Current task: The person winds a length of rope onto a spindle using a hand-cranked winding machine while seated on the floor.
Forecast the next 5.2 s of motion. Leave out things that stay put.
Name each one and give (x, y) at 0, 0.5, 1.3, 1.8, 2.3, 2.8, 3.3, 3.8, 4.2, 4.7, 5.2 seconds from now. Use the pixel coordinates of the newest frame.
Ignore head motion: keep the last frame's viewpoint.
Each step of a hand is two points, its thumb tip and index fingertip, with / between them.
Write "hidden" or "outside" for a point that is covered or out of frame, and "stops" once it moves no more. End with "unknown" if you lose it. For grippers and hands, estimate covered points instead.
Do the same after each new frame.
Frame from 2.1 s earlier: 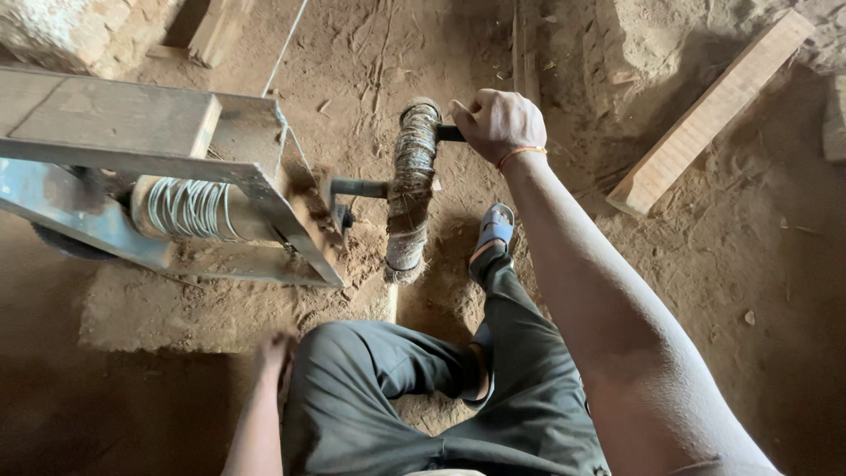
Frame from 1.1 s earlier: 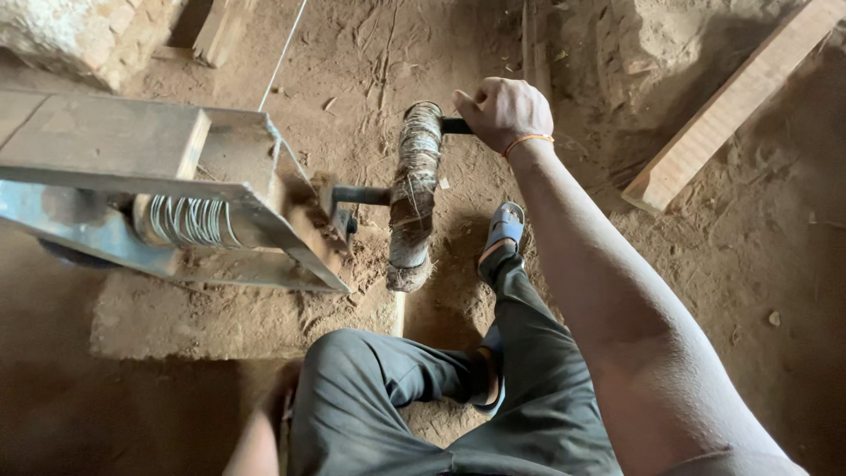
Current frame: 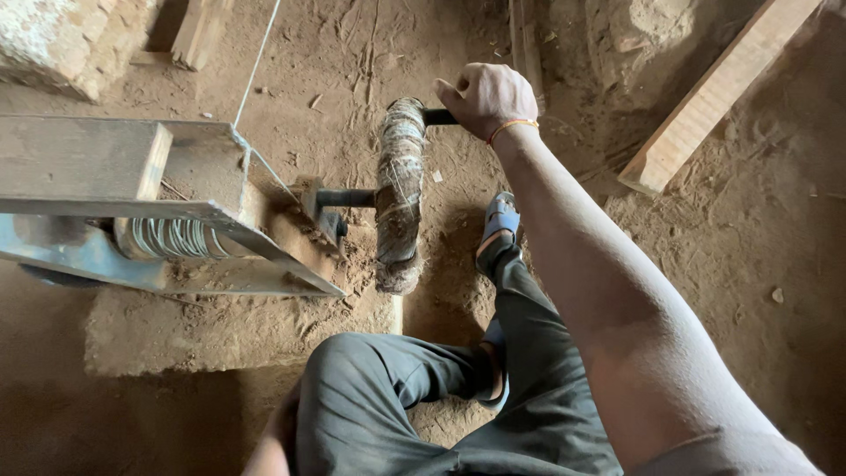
left hand: (304, 400)/(304, 402) (277, 373)/(276, 366) (405, 293)/(396, 254) (398, 296)/(391, 243) (395, 296)/(398, 242) (387, 276)/(404, 251) (403, 264)/(370, 225) (435, 215)/(376, 156) (434, 182)/(379, 130) (433, 176)/(377, 125) (431, 157)/(379, 114)
right hand: (437, 89)/(466, 103) (441, 90)/(466, 102) (441, 92)/(465, 105) (443, 90)/(465, 104) (442, 91)/(464, 106) (445, 94)/(465, 113) (440, 127)/(459, 120) (441, 127)/(458, 121) (439, 138)/(452, 132) (438, 154)/(455, 124) (439, 164)/(456, 127)

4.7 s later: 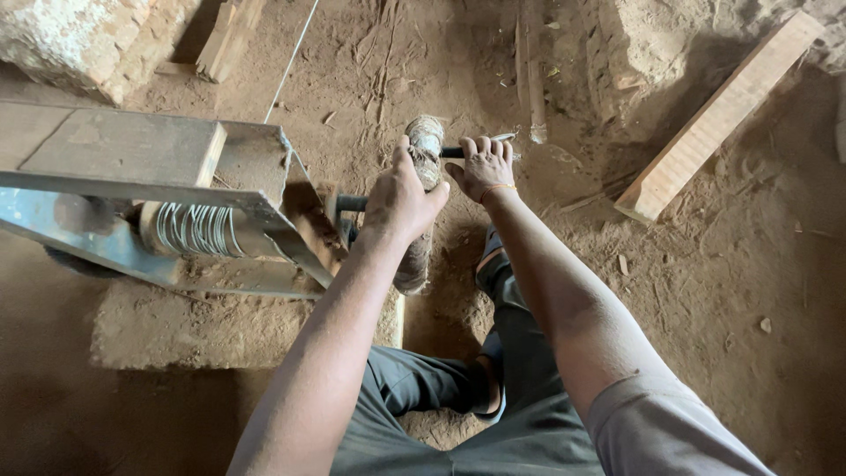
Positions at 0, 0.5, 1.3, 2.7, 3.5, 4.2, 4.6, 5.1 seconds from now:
left hand: (443, 185)/(393, 137) (441, 168)/(394, 128) (440, 156)/(410, 141) (439, 139)/(412, 129) (428, 190)/(398, 127) (423, 165)/(407, 127) (423, 159)/(409, 129) (431, 157)/(411, 121)
right hand: (447, 168)/(464, 141) (447, 177)/(464, 144) (444, 194)/(460, 162) (441, 212)/(454, 180) (439, 210)/(453, 177) (438, 242)/(453, 206) (431, 248)/(452, 199) (432, 260)/(440, 203)

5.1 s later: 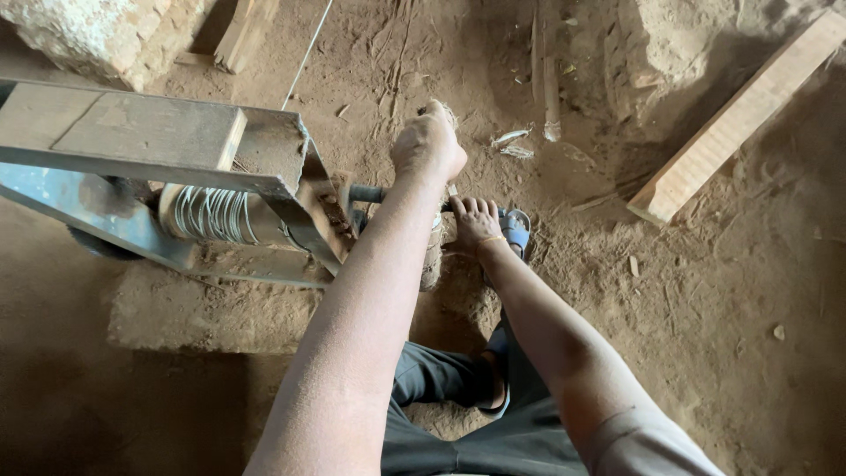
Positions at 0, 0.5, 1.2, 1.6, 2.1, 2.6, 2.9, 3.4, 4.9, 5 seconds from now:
rope-wrapped crank wheel with handle: (436, 209) (433, 208) (430, 209) (429, 205) (425, 204) (418, 201) (419, 191) (419, 196) (428, 202) (428, 199)
left hand: (448, 150)/(430, 114) (441, 144)/(436, 142) (438, 142)/(432, 135) (442, 149)/(432, 146) (442, 147)/(431, 145) (441, 118)/(430, 99) (438, 203)/(409, 143) (428, 180)/(411, 114) (436, 146)/(425, 131) (435, 144)/(426, 131)
right hand: (443, 255)/(453, 198) (438, 263)/(450, 211) (437, 267)/(447, 216) (442, 265)/(446, 226) (435, 273)/(446, 236) (427, 272)/(445, 238) (434, 263)/(450, 229) (431, 263)/(452, 238) (425, 275)/(448, 268) (426, 275)/(448, 270)

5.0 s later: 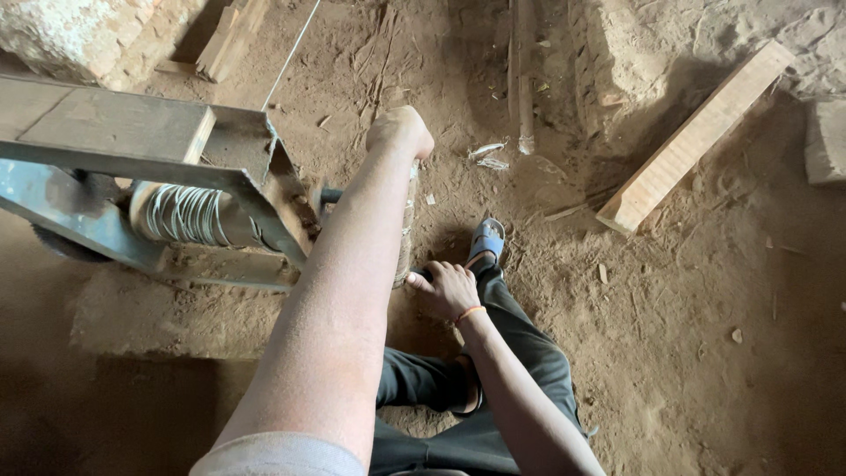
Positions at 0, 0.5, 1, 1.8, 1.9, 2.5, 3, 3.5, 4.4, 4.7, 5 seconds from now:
left hand: (415, 152)/(406, 139) (414, 144)/(409, 140) (418, 142)/(416, 147) (422, 127)/(417, 139) (401, 114)/(401, 137) (410, 292)/(402, 258) (412, 288)/(403, 259) (412, 283)/(403, 266) (391, 263)/(400, 257) (392, 268)/(401, 258) (392, 274)/(402, 259)
right hand: (406, 278)/(428, 275) (412, 275)/(422, 258) (370, 213)/(411, 156) (378, 198)/(414, 139) (374, 200)/(413, 140) (376, 202)/(403, 138) (384, 170)/(408, 118) (384, 151)/(409, 117) (404, 149)/(394, 146) (404, 151)/(395, 145) (397, 145)/(399, 143)

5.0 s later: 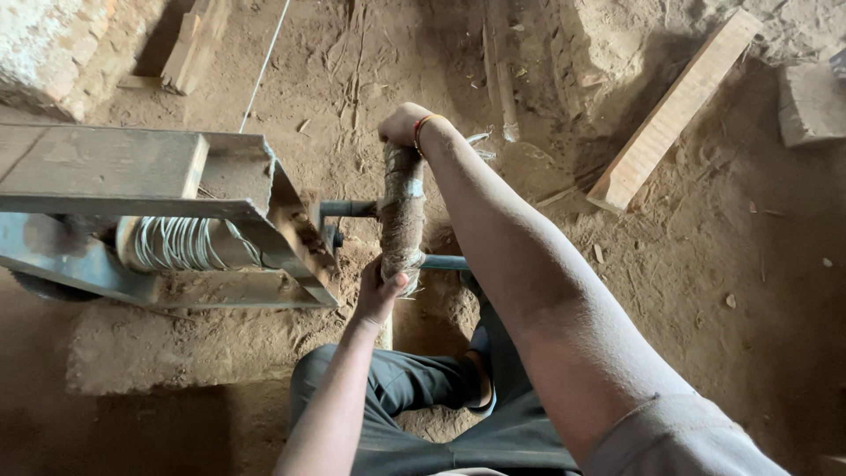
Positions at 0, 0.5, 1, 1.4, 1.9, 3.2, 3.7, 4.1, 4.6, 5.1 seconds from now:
rope-wrapped crank wheel with handle: (403, 202) (400, 210) (404, 204) (401, 205) (397, 202) (402, 203) (394, 209) (389, 207) (381, 215) (374, 218)
left hand: (402, 275)/(407, 258) (403, 261)/(409, 256) (406, 235)/(403, 251) (401, 234)/(395, 249) (398, 246)/(404, 239) (401, 264)/(380, 242) (410, 292)/(374, 257) (408, 275)/(346, 247) (404, 200)/(359, 158) (387, 158)/(344, 133)
right hand: (388, 139)/(389, 137) (371, 123)/(409, 74) (389, 149)/(401, 110) (382, 142)/(397, 110) (380, 134)/(391, 116) (440, 127)/(466, 140) (431, 113)/(453, 128) (423, 116)/(446, 137) (408, 151)/(430, 169) (409, 195)/(424, 205)

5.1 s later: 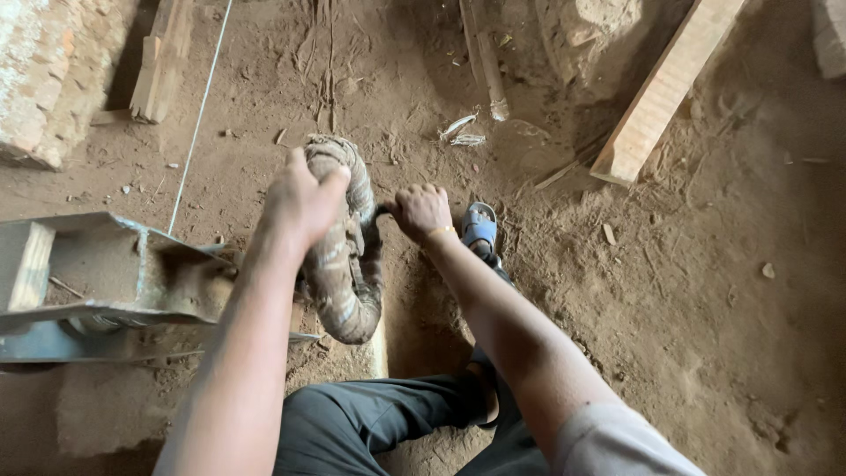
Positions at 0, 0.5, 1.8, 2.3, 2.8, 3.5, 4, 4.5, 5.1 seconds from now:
rope-wrapped crank wheel with handle: (342, 239) (345, 243) (335, 233) (354, 214) (336, 219) (373, 249) (373, 243) (316, 212) (404, 245)
left hand: (333, 182)/(286, 156) (341, 148)/(313, 155) (347, 148)/(321, 125) (376, 224)/(326, 168) (433, 219)/(406, 166) (169, 261)/(142, 240) unknown
right hand: (384, 202)/(405, 208) (392, 245)/(406, 246) (370, 255)/(393, 253) (405, 238)/(402, 215) (352, 136)/(359, 103) (406, 259)/(414, 252) (419, 325)/(438, 318) (362, 159)/(380, 142) (423, 258)/(443, 253)

